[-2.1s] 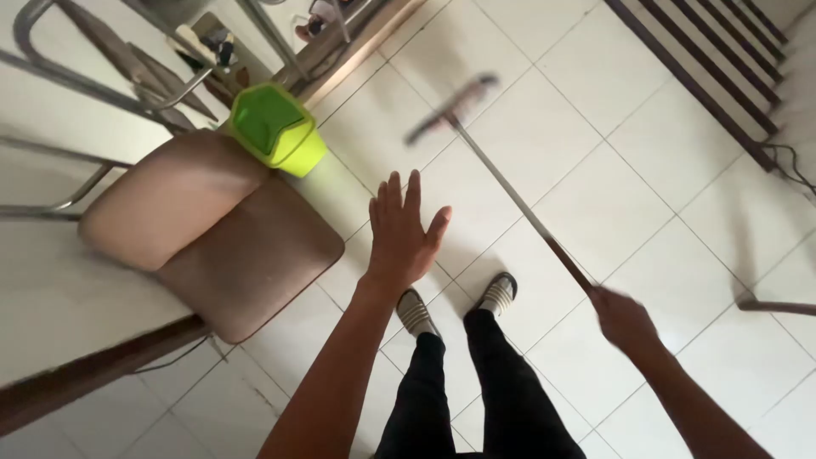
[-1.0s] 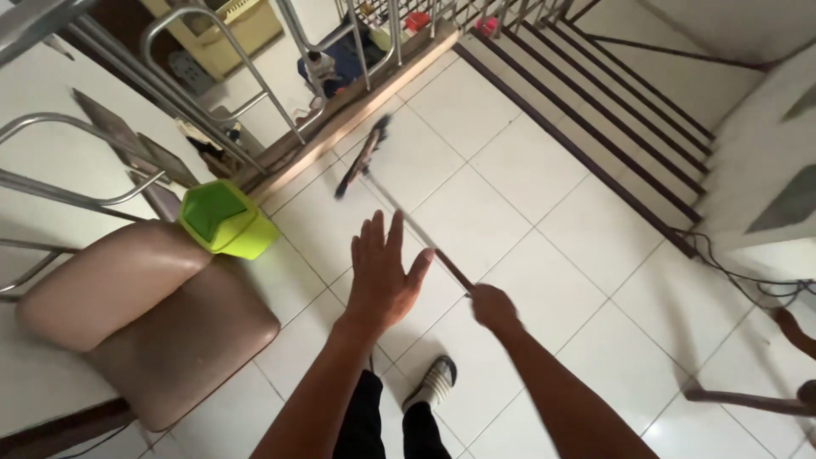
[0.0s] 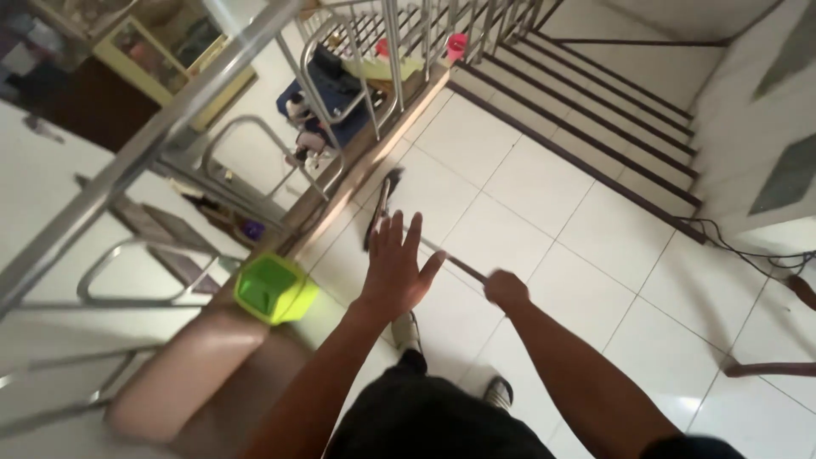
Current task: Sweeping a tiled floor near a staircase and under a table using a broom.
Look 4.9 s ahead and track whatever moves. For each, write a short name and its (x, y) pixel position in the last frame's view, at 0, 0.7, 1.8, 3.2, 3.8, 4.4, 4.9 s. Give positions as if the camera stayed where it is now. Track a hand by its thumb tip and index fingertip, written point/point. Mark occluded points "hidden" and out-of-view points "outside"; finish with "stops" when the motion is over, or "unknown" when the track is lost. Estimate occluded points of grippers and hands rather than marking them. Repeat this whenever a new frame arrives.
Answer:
long-handled broom with black bristles: (431, 247) (456, 223) (460, 226) (545, 235) (504, 206) (506, 158) (520, 170)
left hand: (442, 256)/(415, 215) (449, 189)/(431, 147) (488, 223)/(466, 182) (482, 108)/(475, 75) (529, 115)/(516, 82) (538, 116)/(527, 79) (523, 83)/(512, 46)
right hand: (490, 285)/(494, 290) (515, 286)/(519, 289) (513, 268)/(516, 271) (620, 316)/(622, 326) (553, 263)/(556, 269) (559, 222)/(560, 226) (568, 226)/(570, 235)

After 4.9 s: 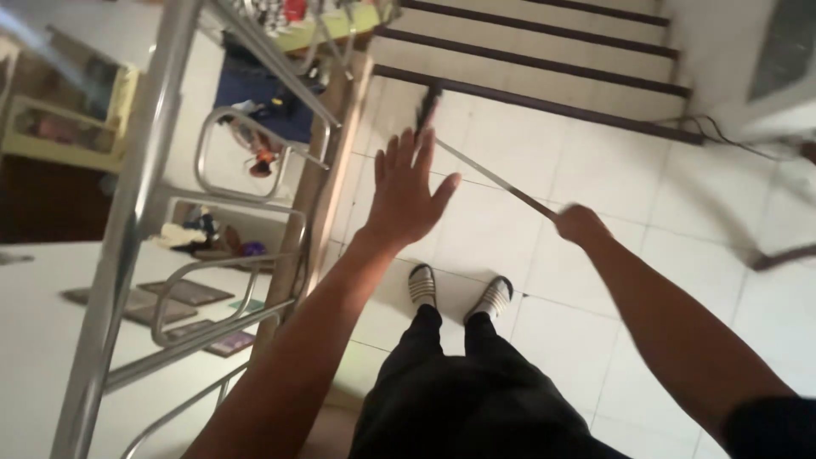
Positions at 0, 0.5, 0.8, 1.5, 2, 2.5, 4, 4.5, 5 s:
long-handled broom with black bristles: (487, 173) (532, 194) (480, 168) (622, 250) (489, 239) (569, 274) (555, 367) (495, 372) (574, 409)
left hand: (457, 176)/(427, 127) (523, 187)/(501, 133) (525, 206)/(500, 152) (598, 214)/(587, 156) (521, 232)/(505, 178) (523, 267)/(523, 212) (534, 415)/(526, 360) (510, 409)/(505, 357) (484, 430)/(477, 374)
right hand: (559, 221)/(563, 228) (607, 273)/(610, 275) (541, 202)/(548, 203) (684, 360)/(689, 358) (543, 292)/(547, 291) (634, 378)/(634, 377) (624, 458)/(630, 455) (572, 450)/(572, 447) outside

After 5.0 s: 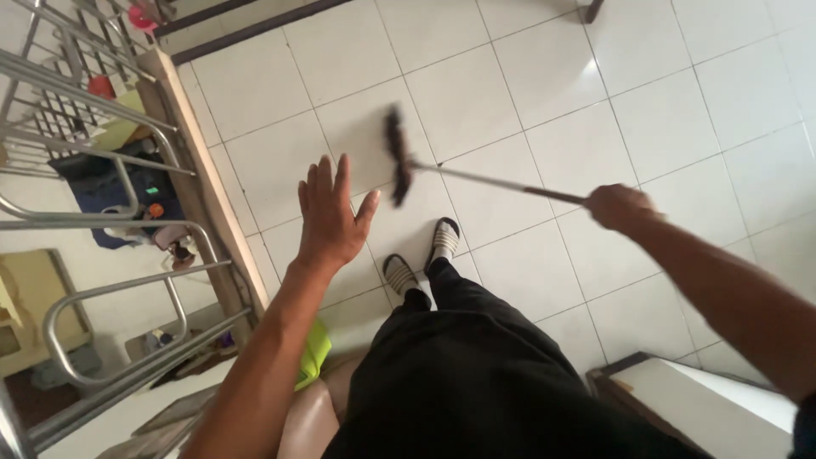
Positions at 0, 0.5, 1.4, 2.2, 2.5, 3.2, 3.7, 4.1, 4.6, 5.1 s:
long-handled broom with black bristles: (491, 181) (395, 250) (445, 282) (451, 309) (411, 343) (457, 323) (596, 260) (576, 271) (646, 225) (525, 221)
left hand: (377, 195)/(342, 156) (408, 227)/(375, 185) (477, 302)/(432, 274) (422, 389)/(379, 360) (419, 397)/(373, 369) (480, 370)/(442, 333) (581, 324)/(543, 286) (657, 292)/(620, 252) (647, 280)/(613, 243) (607, 213)/(577, 169)
right hand: (593, 211)/(592, 210) (468, 258)/(474, 254) (514, 278)/(513, 271) (564, 317)/(558, 312) (468, 340)/(479, 335) (545, 334)/(549, 327) (705, 284)/(708, 282) (670, 284)/(667, 279) (747, 244)/(760, 245) (583, 226)/(587, 224)

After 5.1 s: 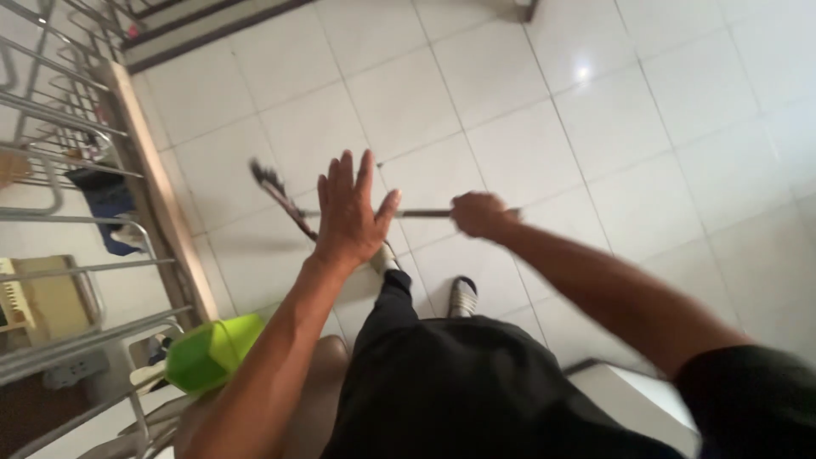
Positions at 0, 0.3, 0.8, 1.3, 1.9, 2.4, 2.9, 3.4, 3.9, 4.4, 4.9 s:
long-handled broom with black bristles: (398, 214) (413, 174) (389, 140) (484, 116) (336, 114) (443, 60) (295, 65) (460, 13) (362, 35) outside (295, 15)
left hand: (398, 196)/(366, 152) (333, 153)/(303, 106) (340, 95)/(316, 52) (368, 50)/(339, 8) (310, 2)/outside outside outside outside outside outside outside
right hand: (454, 218)/(463, 217) (495, 193)/(500, 189) (471, 162)/(482, 166) (564, 136)/(575, 143) (379, 116)/(387, 121) (510, 83)/(521, 94) (325, 63)/(335, 64) (536, 26)/(552, 39) (427, 47)/(438, 51) (541, 36)/(552, 48) (316, 20)/(322, 21)

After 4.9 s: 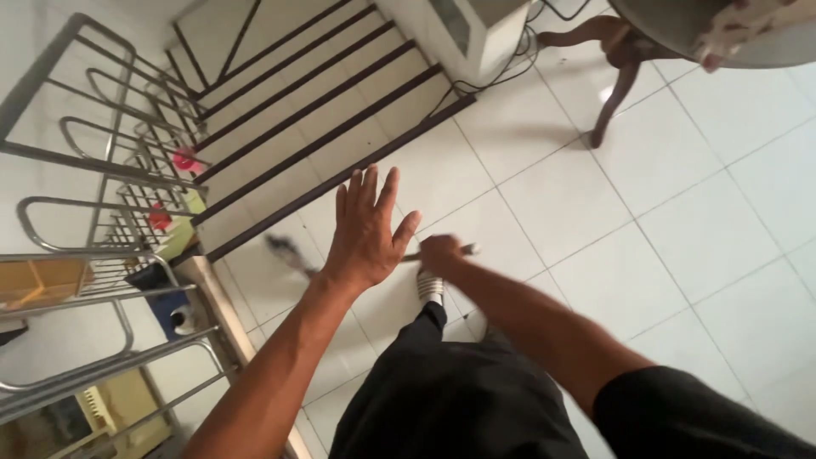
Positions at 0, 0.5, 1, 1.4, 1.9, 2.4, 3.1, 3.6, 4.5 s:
long-handled broom with black bristles: (405, 258) (555, 196) (518, 202) (592, 161) (651, 200) (634, 229) (543, 241) (721, 230) (699, 260)
left hand: (417, 216)/(392, 169) (464, 188)/(444, 138) (569, 173)/(545, 121) (598, 184)/(573, 134) (676, 172)/(660, 117) (664, 191)/(647, 134) (667, 193)/(648, 138) (644, 210)/(623, 155) (605, 313)/(586, 255)
right hand: (428, 260)/(432, 256) (628, 239)/(644, 249) (582, 215)/(589, 221) (669, 200)/(677, 201) (737, 266)/(738, 285) (727, 301)/(715, 291) (612, 261)/(617, 264) outside (801, 318)/outside

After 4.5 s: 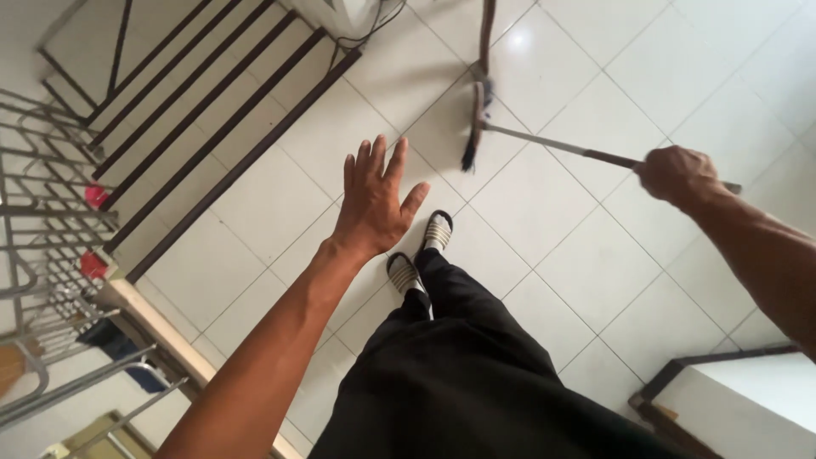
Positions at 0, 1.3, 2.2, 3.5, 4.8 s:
long-handled broom with black bristles: (556, 144) (524, 208) (536, 254) (666, 173) (670, 171)
left hand: (426, 187)/(401, 139) (613, 128)/(575, 88) (625, 203)/(587, 162) (720, 167)/(682, 128) (754, 179)/(714, 143)
right hand: (640, 170)/(657, 184) (596, 201)/(601, 200) (618, 244)/(623, 243) (769, 165)/(778, 168) (775, 168)/(779, 171)

